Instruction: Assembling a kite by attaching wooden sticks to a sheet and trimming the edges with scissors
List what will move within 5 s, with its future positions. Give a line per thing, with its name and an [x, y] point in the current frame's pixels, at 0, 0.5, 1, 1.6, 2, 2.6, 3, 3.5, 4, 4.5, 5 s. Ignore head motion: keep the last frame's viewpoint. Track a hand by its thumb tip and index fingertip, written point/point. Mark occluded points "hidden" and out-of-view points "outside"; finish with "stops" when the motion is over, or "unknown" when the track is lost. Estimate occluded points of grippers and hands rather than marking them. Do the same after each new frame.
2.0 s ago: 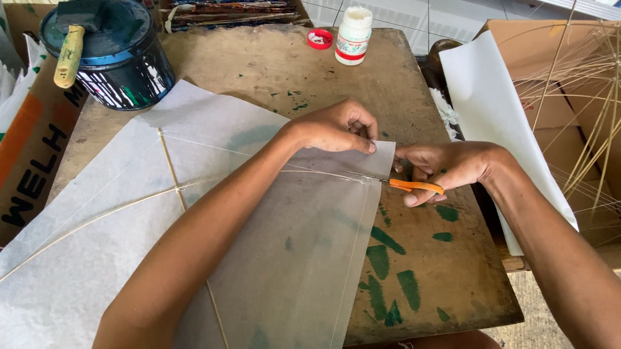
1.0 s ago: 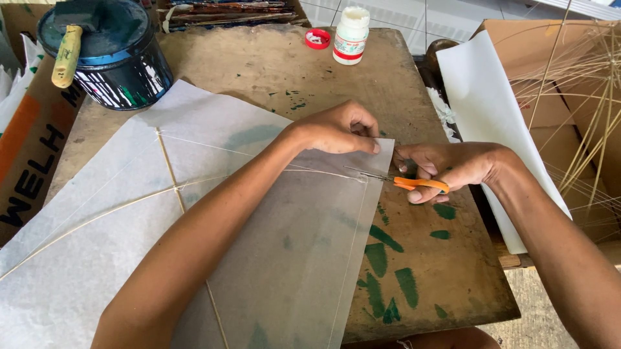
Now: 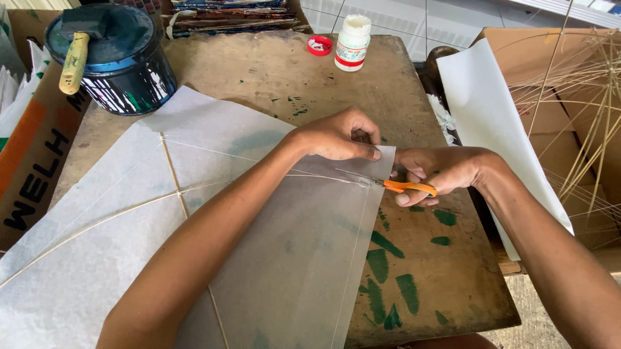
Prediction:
orange-handled scissors: [389, 184] [388, 184] [387, 184] [387, 184] [386, 183] [384, 184] [379, 182] [377, 182] [377, 183] [375, 181] [369, 180]
left hand: [382, 156]/[377, 157] [383, 156]/[376, 157] [383, 156]/[377, 156] [382, 155]/[377, 155] [383, 156]/[375, 156] [382, 156]/[377, 155] [383, 156]/[377, 155] [383, 156]/[380, 153] [371, 144]/[368, 142] stops
right hand: [398, 205]/[377, 178] [399, 203]/[385, 186] [397, 204]/[378, 180] [398, 203]/[381, 181] [394, 203]/[383, 184] [395, 205]/[367, 175] [385, 204]/[359, 179] [384, 204]/[352, 171] [387, 209]/[367, 189] [384, 206]/[362, 183] [381, 203]/[356, 175]

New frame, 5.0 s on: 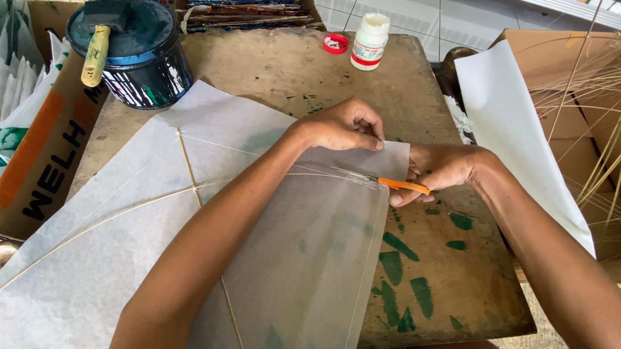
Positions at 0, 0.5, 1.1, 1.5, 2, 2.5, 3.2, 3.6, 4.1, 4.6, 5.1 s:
orange-handled scissors: [383, 181] [382, 182] [380, 181] [378, 179] [375, 179] [371, 178] [368, 178] [398, 183] [463, 166] [387, 140] [393, 147]
left hand: [384, 146]/[385, 146] [383, 147]/[383, 145] [384, 146]/[384, 144] [384, 146]/[384, 145] [386, 145]/[385, 144] [382, 143]/[383, 143] [382, 145]/[383, 140] [376, 141]/[380, 139] [374, 113]/[376, 109] [351, 116]/[358, 118] [335, 180]/[348, 176]
right hand: [395, 206]/[370, 176] [398, 203]/[371, 176] [394, 202]/[375, 181] [394, 202]/[377, 183] [388, 203]/[392, 191] [382, 202]/[390, 190] [382, 202]/[397, 192] [411, 211]/[387, 179] [465, 204]/[471, 171] [366, 172]/[400, 141] [377, 175]/[407, 140]

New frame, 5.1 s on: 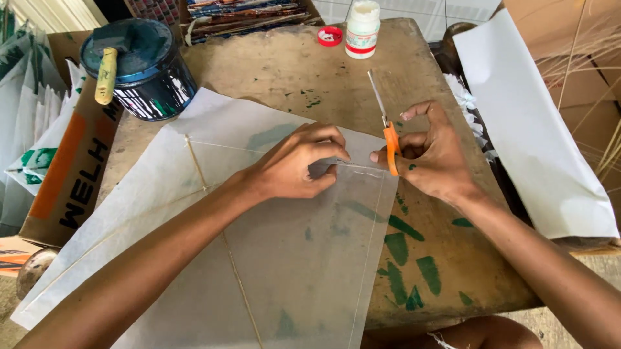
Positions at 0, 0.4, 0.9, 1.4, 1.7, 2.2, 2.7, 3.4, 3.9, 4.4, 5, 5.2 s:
orange-handled scissors: [388, 129] [383, 141] [380, 146] [379, 147] [378, 149] [376, 151] [377, 149] [376, 152] [382, 145] stops
left hand: [333, 166]/[346, 161] [334, 178]/[354, 170] [333, 180]/[355, 177] [332, 179]/[352, 177] [332, 181]/[352, 178] [332, 180]/[353, 180] [333, 182]/[356, 176] [334, 183]/[353, 180] [332, 181]/[353, 179] [332, 182]/[350, 179] [314, 148]/[336, 139] [308, 142]/[329, 136]
right hand: [374, 158]/[402, 120] [374, 167]/[398, 128] [378, 170]/[395, 129] [390, 174]/[394, 128] [392, 176]/[394, 128] [393, 178]/[394, 129] [392, 177]/[393, 129] [392, 178]/[394, 130] [386, 173]/[397, 127] [389, 175]/[395, 128] [376, 173]/[398, 128] [377, 173]/[398, 129]

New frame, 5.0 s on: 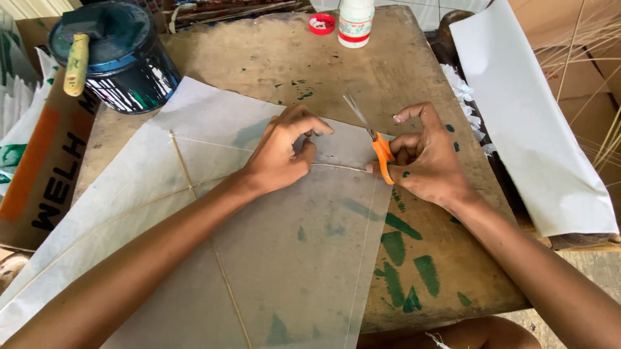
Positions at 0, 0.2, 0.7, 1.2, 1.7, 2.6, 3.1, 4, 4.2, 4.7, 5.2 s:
orange-handled scissors: [376, 141] [376, 141] [377, 144] [381, 133] [340, 117] [380, 167] [378, 158] [377, 162] stops
left hand: [306, 144]/[329, 134] [300, 137]/[322, 131] [321, 130]/[323, 118] [320, 124]/[321, 118] [322, 122]/[320, 117] [321, 116]/[320, 120] stops
right hand: [372, 170]/[394, 122] [373, 169]/[394, 123] [371, 171]/[394, 124] [369, 169]/[391, 118] [324, 149]/[341, 112] [392, 202]/[377, 178] [387, 186]/[390, 161] [394, 189]/[391, 153] [391, 188]/[387, 156] [386, 189]/[387, 158] [385, 190]/[388, 157]

